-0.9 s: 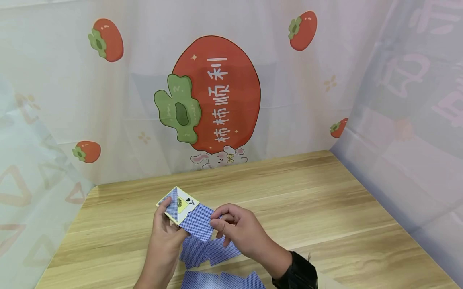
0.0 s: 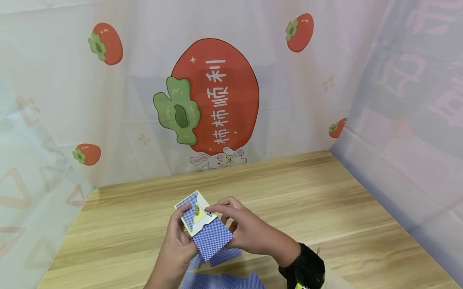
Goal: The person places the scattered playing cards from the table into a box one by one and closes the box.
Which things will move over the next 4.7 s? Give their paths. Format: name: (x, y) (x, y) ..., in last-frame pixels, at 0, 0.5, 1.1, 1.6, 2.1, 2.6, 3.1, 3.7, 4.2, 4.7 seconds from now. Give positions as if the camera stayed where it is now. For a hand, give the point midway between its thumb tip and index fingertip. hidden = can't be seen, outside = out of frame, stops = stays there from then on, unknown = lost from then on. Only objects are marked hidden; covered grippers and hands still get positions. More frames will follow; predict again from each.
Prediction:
playing card box: (196, 213) (197, 213) (201, 214) (200, 215) (203, 217) (192, 212) (187, 210) (185, 210) (185, 209) (189, 192)
blue-backed playing card: (226, 255) (226, 255) (226, 255) (226, 255) (226, 255) (226, 255) (226, 255) (226, 255) (222, 249) (221, 245)
left hand: (194, 224) (195, 222) (202, 228) (201, 227) (202, 227) (191, 222) (185, 218) (184, 217) (183, 216) (188, 198)
right hand: (206, 229) (202, 225) (205, 220) (209, 219) (207, 222) (236, 225) (236, 242) (221, 255) (216, 262) (212, 251)

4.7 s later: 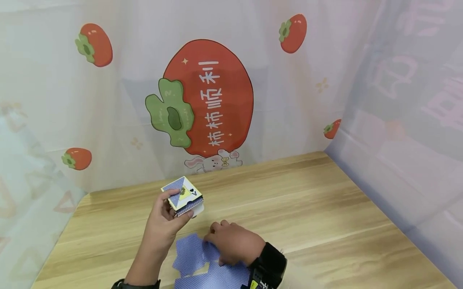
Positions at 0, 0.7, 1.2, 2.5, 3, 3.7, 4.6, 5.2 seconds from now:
right hand: (207, 256) (207, 257) (207, 253) (207, 257) (218, 256) (212, 255) (220, 253) (218, 248)

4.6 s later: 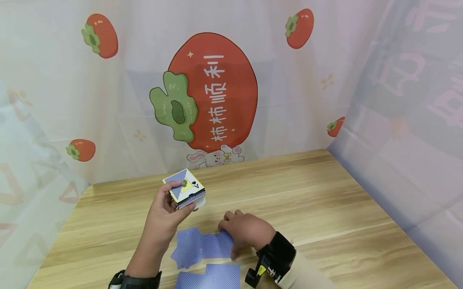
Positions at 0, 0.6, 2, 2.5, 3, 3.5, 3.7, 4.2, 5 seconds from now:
blue-backed playing card: (221, 245) (224, 242) (217, 244) (208, 258) (216, 237) (219, 195) (215, 196) (210, 199) (205, 209)
left hand: (183, 196) (184, 196) (184, 196) (183, 196) (185, 197) (193, 199) (195, 199) (195, 201) (183, 195)
right hand: (221, 247) (220, 242) (215, 249) (202, 258) (204, 237) (210, 193) (206, 193) (201, 198) (199, 207)

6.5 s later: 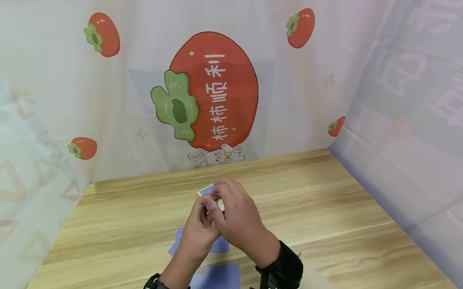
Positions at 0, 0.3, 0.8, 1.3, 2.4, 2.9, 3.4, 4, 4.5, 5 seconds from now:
playing card box: (213, 197) (207, 199) (189, 192) (186, 191) stops
blue-backed playing card: (223, 276) (223, 276) (223, 276) (222, 278) (224, 261) (224, 259) (231, 266) (229, 270) (228, 266) (235, 272)
blue-backed playing card: (219, 245) (219, 245) (219, 245) (219, 245) (222, 236) (222, 233) (221, 238) (214, 248) (227, 257) (243, 268)
left hand: (219, 210) (213, 208) (193, 201) (190, 200) stops
right hand: (205, 200) (204, 198) (225, 244) (226, 279) (224, 256) (223, 256) (225, 253) (213, 254) (217, 265) (226, 278)

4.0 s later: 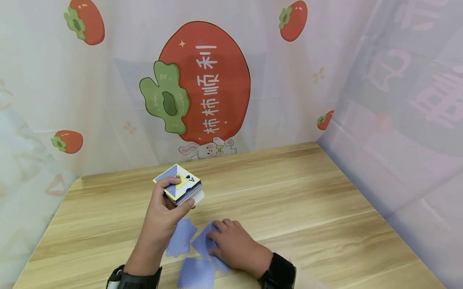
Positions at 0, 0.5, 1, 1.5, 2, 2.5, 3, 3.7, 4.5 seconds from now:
playing card box: (178, 185) (179, 185) (178, 184) (179, 184) (179, 184) (180, 185) (180, 185) (182, 185) (198, 191)
blue-backed playing card: (221, 262) (220, 257) (227, 263) (226, 266) (225, 271) (225, 270) (219, 279) (219, 286) (225, 225)
blue-backed playing card: (206, 241) (218, 248) (234, 258) (253, 270) (256, 271) (263, 257) (267, 252) stops
left hand: (181, 192) (182, 193) (183, 192) (183, 191) (183, 191) (184, 191) (184, 192) (186, 194) (201, 200)
right hand: (205, 246) (209, 257) (218, 269) (220, 268) (221, 268) (223, 269) (211, 288) outside (216, 213)

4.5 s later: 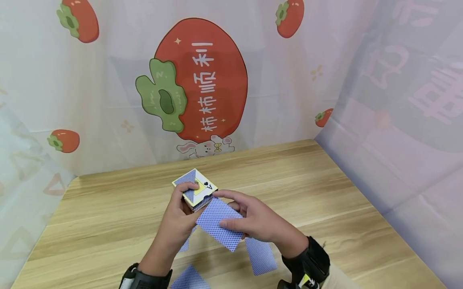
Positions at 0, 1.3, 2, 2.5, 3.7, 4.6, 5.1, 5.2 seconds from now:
playing card box: (195, 189) (199, 190) (200, 190) (207, 194) (210, 196) (201, 192) stops
blue-backed playing card: (221, 224) (222, 218) (222, 213) (225, 214) hidden hidden hidden hidden
blue-backed playing card: (261, 255) (261, 255) (261, 255) (261, 255) (261, 255) (261, 255) (254, 256) (250, 257)
left hand: (198, 199) (203, 201) (203, 201) (212, 206) (212, 206) (204, 203) stops
right hand: (213, 211) (216, 201) (219, 195) (221, 193) (219, 196) (236, 236) (236, 239) (232, 242)

